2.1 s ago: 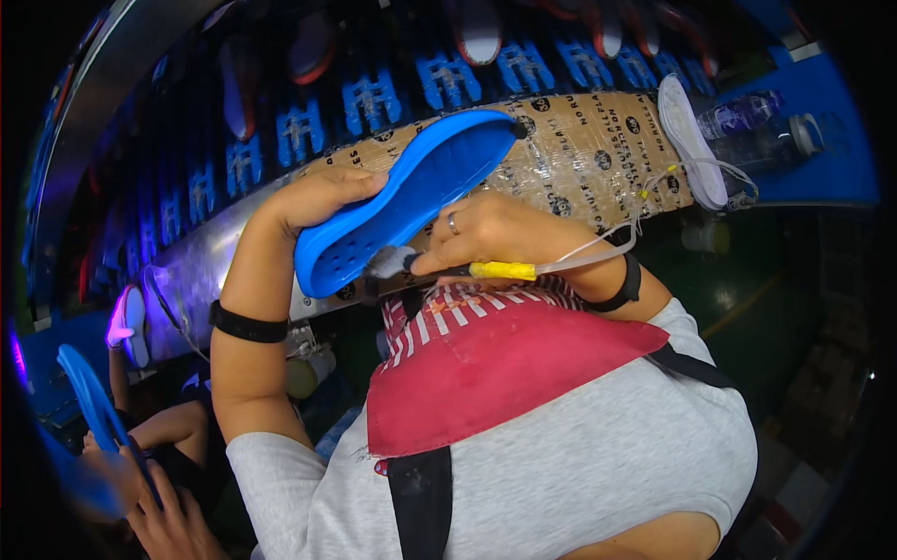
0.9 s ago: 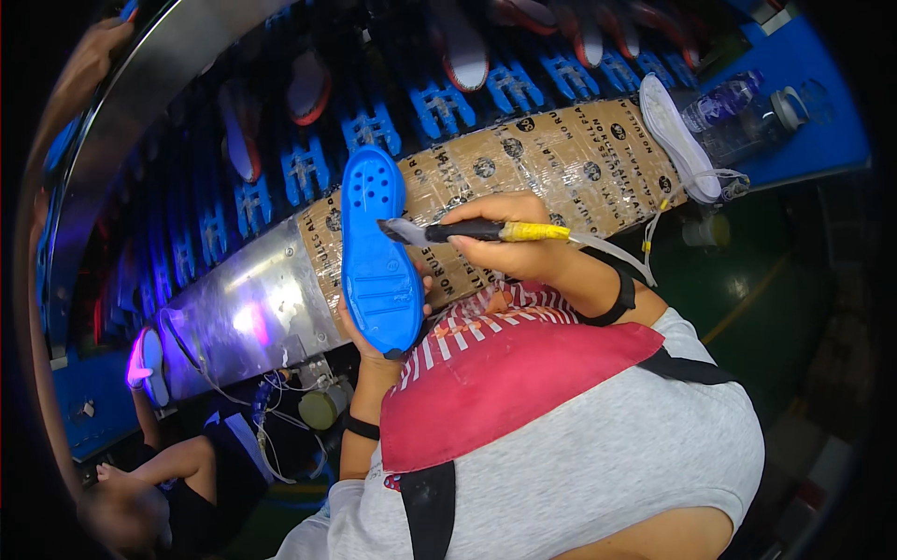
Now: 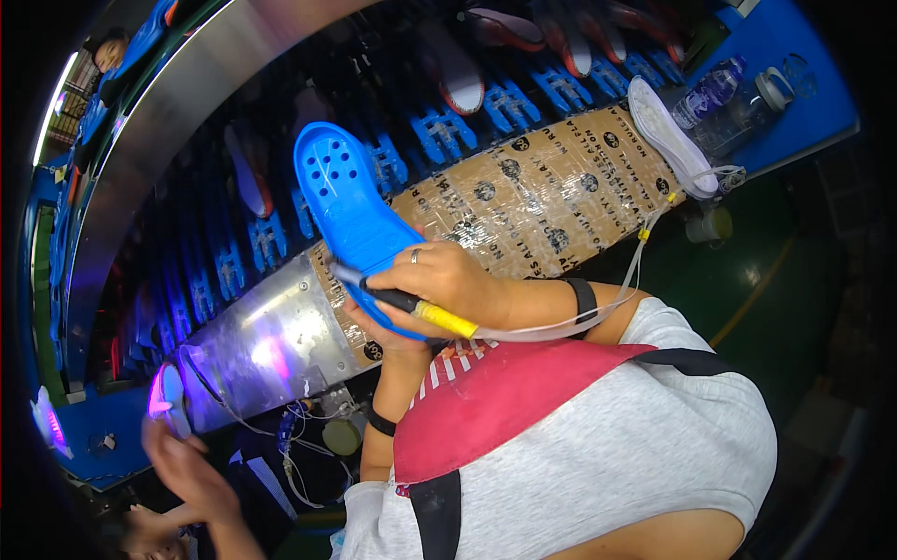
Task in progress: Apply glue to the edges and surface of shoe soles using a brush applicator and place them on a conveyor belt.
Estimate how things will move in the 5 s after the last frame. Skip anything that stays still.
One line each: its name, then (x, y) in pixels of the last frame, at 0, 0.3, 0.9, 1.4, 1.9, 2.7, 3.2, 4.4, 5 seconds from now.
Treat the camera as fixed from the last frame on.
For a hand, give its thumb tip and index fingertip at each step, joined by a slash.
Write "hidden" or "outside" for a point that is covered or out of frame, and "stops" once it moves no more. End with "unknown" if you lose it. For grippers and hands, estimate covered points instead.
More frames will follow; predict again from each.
glue brush with yellow and black handle: (402, 301) (408, 299) (436, 294) (449, 310) (469, 332) (458, 319) (456, 325) (493, 227) (496, 231)
blue shoe sole: (362, 227) (350, 225) (303, 237) (300, 214) (404, 212) (396, 253) (380, 259) (202, 264) (72, 203)
left hand: (343, 293)/(372, 237) (331, 291)/(365, 225) (294, 298)/(323, 224) (284, 296)/(327, 215) (323, 255)/(365, 215) (333, 266)/(368, 248) (331, 275)/(366, 254) (214, 377)/(239, 295) (47, 284)/(64, 283)
right hand: (390, 297)/(379, 275) (397, 304)/(384, 286) (424, 325)/(403, 302) (441, 330)/(418, 310) (463, 350)/(442, 341) (453, 332)/(434, 324) (452, 336)/(433, 328) (483, 242)/(473, 219) (487, 242)/(478, 220)

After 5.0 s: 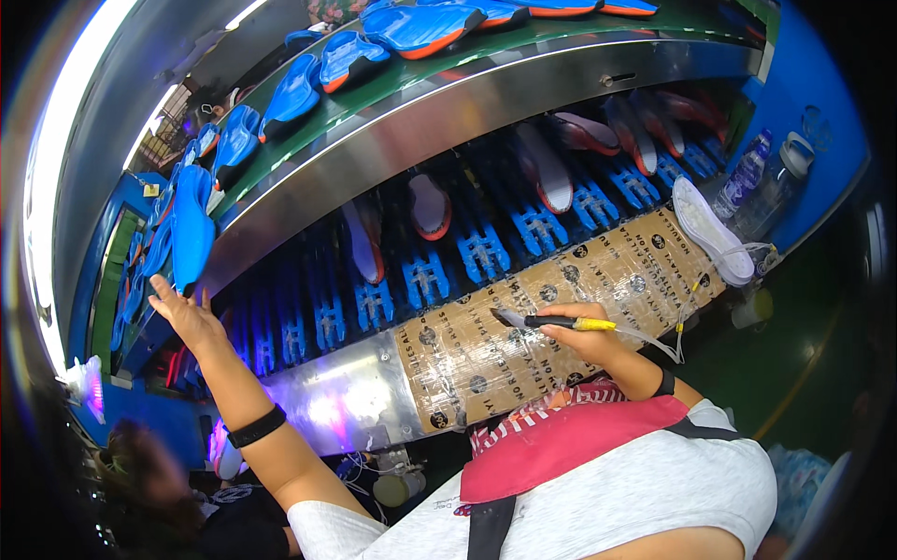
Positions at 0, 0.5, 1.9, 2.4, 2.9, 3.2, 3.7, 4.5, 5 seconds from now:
glue brush with yellow and black handle: (552, 322) (542, 320) (545, 304) (535, 301) (557, 309) (569, 312) (585, 315) (588, 317) (596, 320)
blue shoe sole: (235, 137) (235, 137) (235, 137) (235, 137) (241, 121) (200, 154) hidden hidden hidden
blue shoe sole: (292, 91) (292, 91) (292, 91) (292, 91) (292, 91) (292, 91) (313, 79) (240, 125) hidden
left hand: (155, 280)/(164, 286) (180, 244)/(141, 276) (187, 222)/(148, 221) (198, 148)/(163, 148) (244, 149)/(210, 138) (210, 185)/(173, 184) (332, 63)/(282, 67) (240, 99)/(212, 90) (388, 3)/outside
right hand: (545, 330)/(539, 313) (534, 330)/(529, 316) (538, 314)/(535, 298) (527, 310)/(524, 296) (549, 317)/(544, 301) (561, 321)/(555, 304) (577, 322)/(572, 305) (580, 326)/(574, 310) (589, 328)/(584, 311)

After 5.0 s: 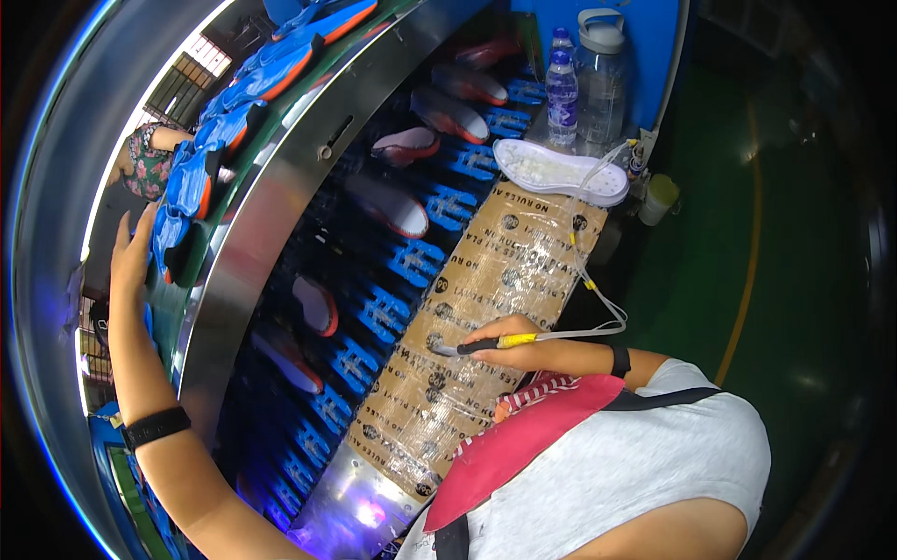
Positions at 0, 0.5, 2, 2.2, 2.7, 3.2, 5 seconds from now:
glue brush with yellow and black handle: (484, 344) (511, 313) (481, 359) (475, 353) (473, 342) (473, 357) (477, 371)
blue shoe sole: (228, 129) (220, 135) (147, 383) stops
left hand: (149, 207)/(132, 210) (217, 139)/(177, 137) (459, 418)/(456, 403) (431, 420)/(421, 406) (428, 417)/(411, 405) (419, 445)/(403, 437) outside/(511, 544)
right hand: (479, 357)/(467, 342) (507, 324)/(498, 309) (476, 366)/(467, 352) (471, 359)/(462, 347) (469, 343)/(463, 336) (473, 357)/(464, 349) (480, 367)/(474, 361)

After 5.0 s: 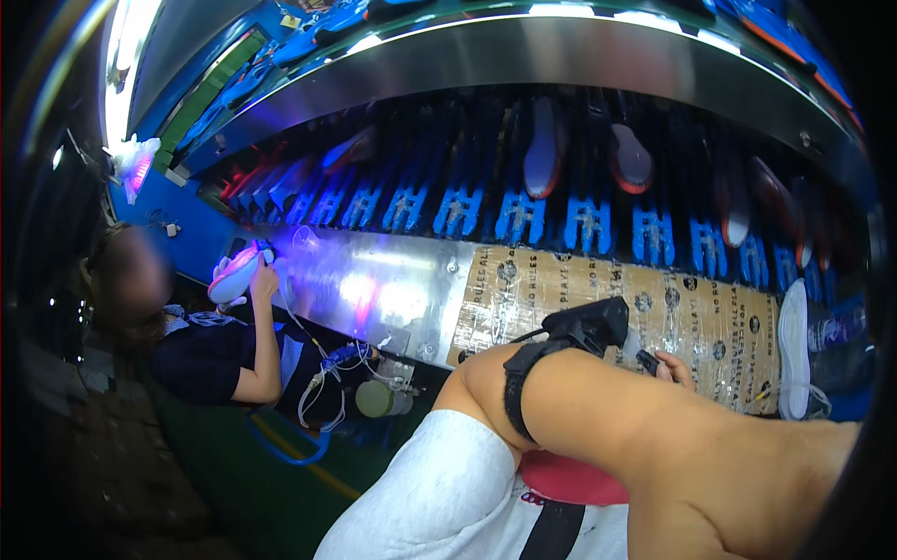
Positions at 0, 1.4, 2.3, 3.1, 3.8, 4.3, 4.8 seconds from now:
glue brush with yellow and black handle: (649, 363) (650, 335) (609, 268) (618, 276) (622, 278) (633, 285) (648, 303)
blue shoe sole: outside outside (281, 43) hidden hidden hidden hidden
blue shoe sole: outside outside outside (357, 0) (312, 14) hidden hidden
blue shoe sole: outside outside outside outside outside outside (389, 4)
right hand: (658, 365)/(655, 355) (656, 333)/(652, 323) (606, 269)/(608, 254) (615, 276)/(618, 260) (619, 277)/(621, 263) (626, 286)/(629, 268) (645, 301)/(647, 284)

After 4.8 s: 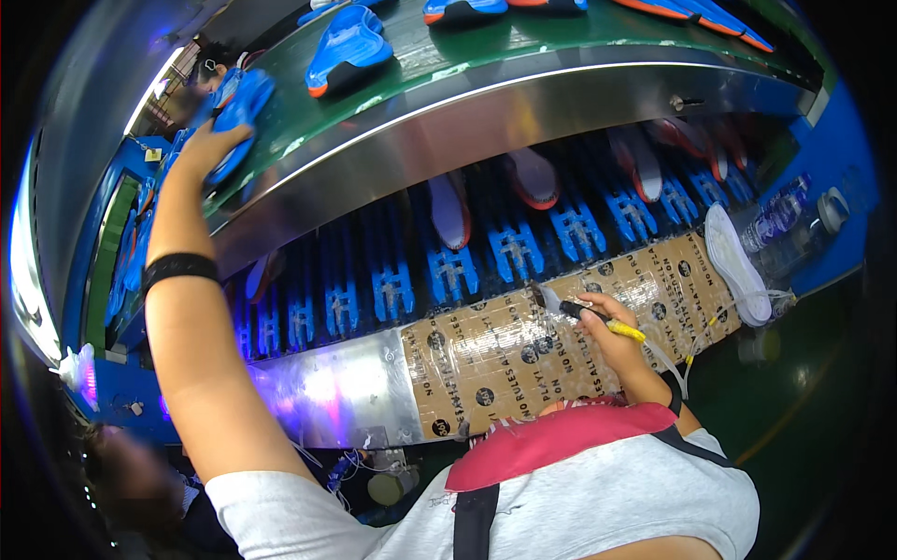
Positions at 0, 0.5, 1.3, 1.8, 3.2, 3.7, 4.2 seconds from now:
glue brush with yellow and black handle: (589, 315) (586, 321) (577, 316) (610, 324) (687, 310) (606, 331) (535, 320)
blue shoe sole: (238, 119) (172, 187) (159, 205) (183, 188) hidden hidden hidden
left hand: (252, 131)/(217, 124) (179, 207)/(155, 196) (181, 193)/(145, 183) (481, 4)/outside (661, 301)/(663, 302) (599, 317)/(608, 323) (530, 310)/(545, 318)
right hand: (585, 316)/(581, 298) (582, 323)/(579, 304) (567, 318)/(566, 299) (602, 326)/(599, 307) (681, 312)/(685, 301) (606, 364)/(625, 313) (756, 209)/(750, 175)

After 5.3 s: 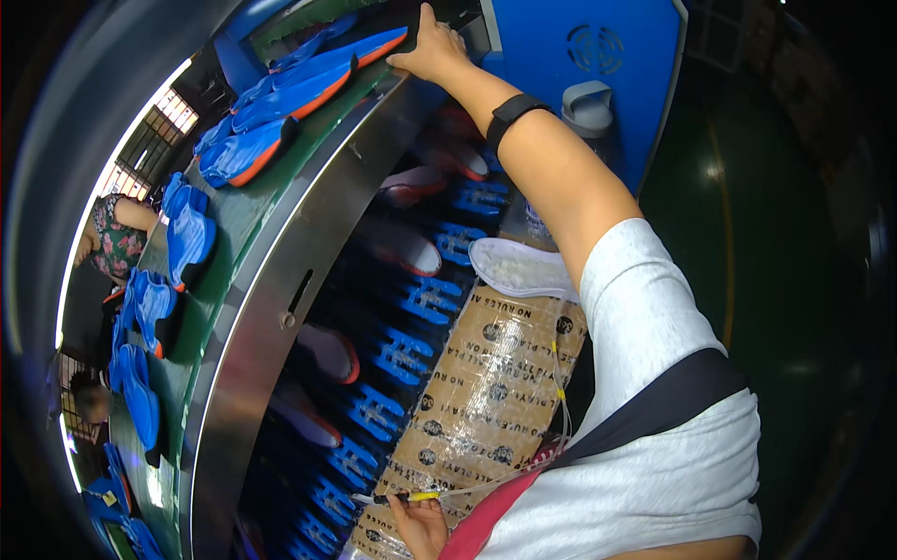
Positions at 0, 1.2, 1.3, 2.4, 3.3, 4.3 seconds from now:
glue brush with yellow and black handle: (397, 497) (400, 479) (400, 480) (409, 523) (412, 552) outside
blue shoe sole: (353, 55) (344, 49) (341, 50) (276, 100) (232, 147) (176, 245)
left hand: (385, 493)/(402, 487) (394, 470)/(409, 462) (393, 471)/(407, 462) (399, 521)/(415, 515) (403, 554)/(420, 546) outside
right hand: (393, 57)/(428, 6) (382, 55)/outside (383, 53)/outside (311, 110)/(335, 30) (256, 164)/(276, 68) (183, 270)/(181, 176)

